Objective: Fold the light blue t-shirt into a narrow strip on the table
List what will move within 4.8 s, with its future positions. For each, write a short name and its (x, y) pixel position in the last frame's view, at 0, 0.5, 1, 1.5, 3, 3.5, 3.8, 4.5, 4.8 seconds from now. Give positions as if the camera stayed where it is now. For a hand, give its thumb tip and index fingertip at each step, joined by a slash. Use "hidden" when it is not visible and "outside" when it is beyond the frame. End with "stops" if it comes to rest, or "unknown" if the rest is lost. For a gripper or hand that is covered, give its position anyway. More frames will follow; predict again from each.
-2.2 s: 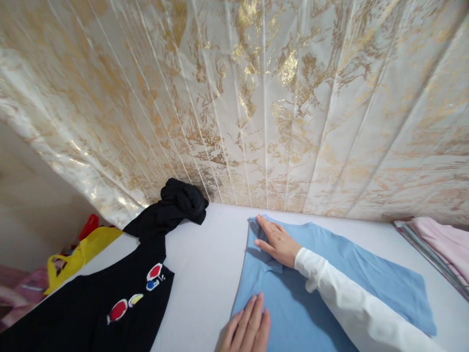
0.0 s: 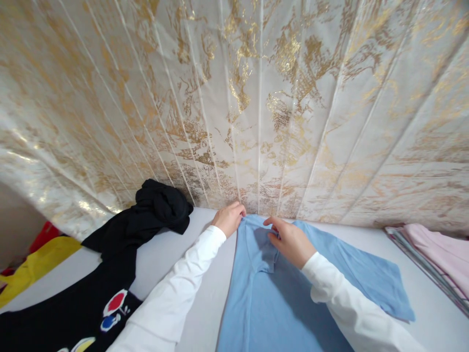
left hand: (239, 216)/(245, 218) (242, 230)/(250, 226) (243, 230)/(252, 223) (247, 219)/(252, 220) (256, 240)/(259, 234) (266, 259)/(267, 242) (274, 271)/(265, 241) (267, 274)/(275, 274) (265, 277)/(275, 279)
right hand: (273, 235)/(265, 228) (279, 237)/(274, 233) (271, 233)/(265, 233) (275, 249)/(270, 241) (278, 272)/(271, 274) (287, 239)/(287, 242) (284, 235)/(283, 235) (280, 236)/(279, 230) (282, 235)/(279, 230)

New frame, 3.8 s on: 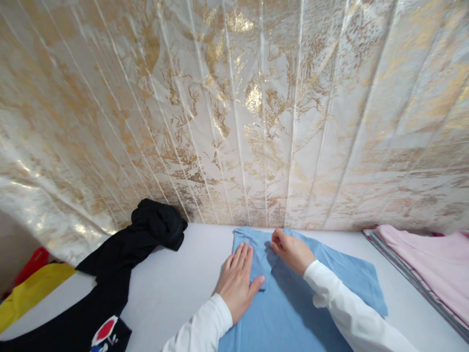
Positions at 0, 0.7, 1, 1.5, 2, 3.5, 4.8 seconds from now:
left hand: (264, 281)/(256, 252) (257, 283)/(265, 283) (255, 287)/(263, 287) (248, 266)/(257, 250) (231, 230)/(237, 227) (236, 228)/(240, 228) (235, 229)/(239, 230)
right hand: (273, 244)/(273, 245) (270, 246)/(268, 240) (272, 245)/(269, 239) (272, 243)/(261, 233) (249, 269)/(249, 245) (248, 270)/(249, 246) unknown

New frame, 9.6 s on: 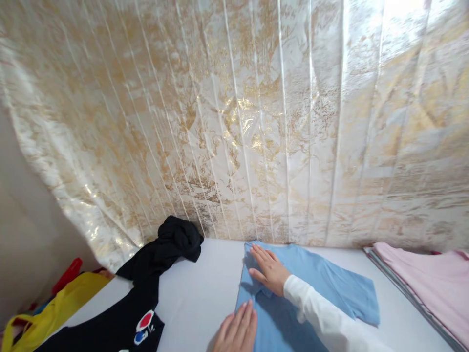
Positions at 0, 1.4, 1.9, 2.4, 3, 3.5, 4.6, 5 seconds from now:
light blue t-shirt: (293, 313) (294, 311) (280, 310) (275, 305) (281, 313) (279, 314) (280, 316) (277, 313)
right hand: (249, 272)/(250, 252) (342, 264)/(341, 263) (285, 258)/(282, 255) (295, 241)/(291, 239) (307, 248)/(295, 241) (305, 250)/(299, 250) (285, 265)/(281, 249) (289, 305)/(285, 301)

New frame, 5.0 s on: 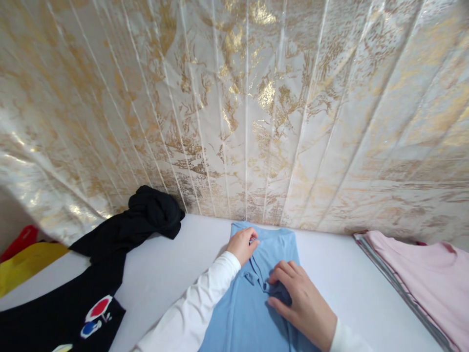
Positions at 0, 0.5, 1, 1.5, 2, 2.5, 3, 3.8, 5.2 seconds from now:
left hand: (257, 243)/(259, 241) (257, 239)/(260, 237) (251, 244)/(261, 239) (269, 279)/(270, 251) (243, 279)/(251, 275) (238, 278)/(244, 279) (240, 279)/(245, 278) (243, 277)/(246, 278) (251, 252)/(256, 242)
right hand: (276, 292)/(273, 288) (275, 282)/(270, 282) (279, 268)/(267, 268) (271, 268)/(271, 243) (263, 282)/(261, 272) (254, 284)/(256, 279) (259, 276)/(255, 280) (260, 280)/(254, 276) (268, 263)/(270, 239)

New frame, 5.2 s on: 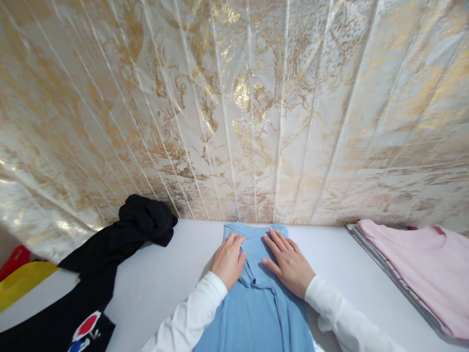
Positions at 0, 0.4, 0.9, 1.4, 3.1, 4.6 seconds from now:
light blue t-shirt: (256, 301) (256, 301) (257, 301) (256, 301) outside outside
left hand: (244, 252)/(249, 242) (246, 246)/(247, 244) (246, 241)/(247, 238) (247, 241)/(249, 239) outside outside
right hand: (261, 262)/(263, 238) (286, 235)/(281, 223) (283, 226)/(275, 226) (265, 262)/(265, 237) outside outside

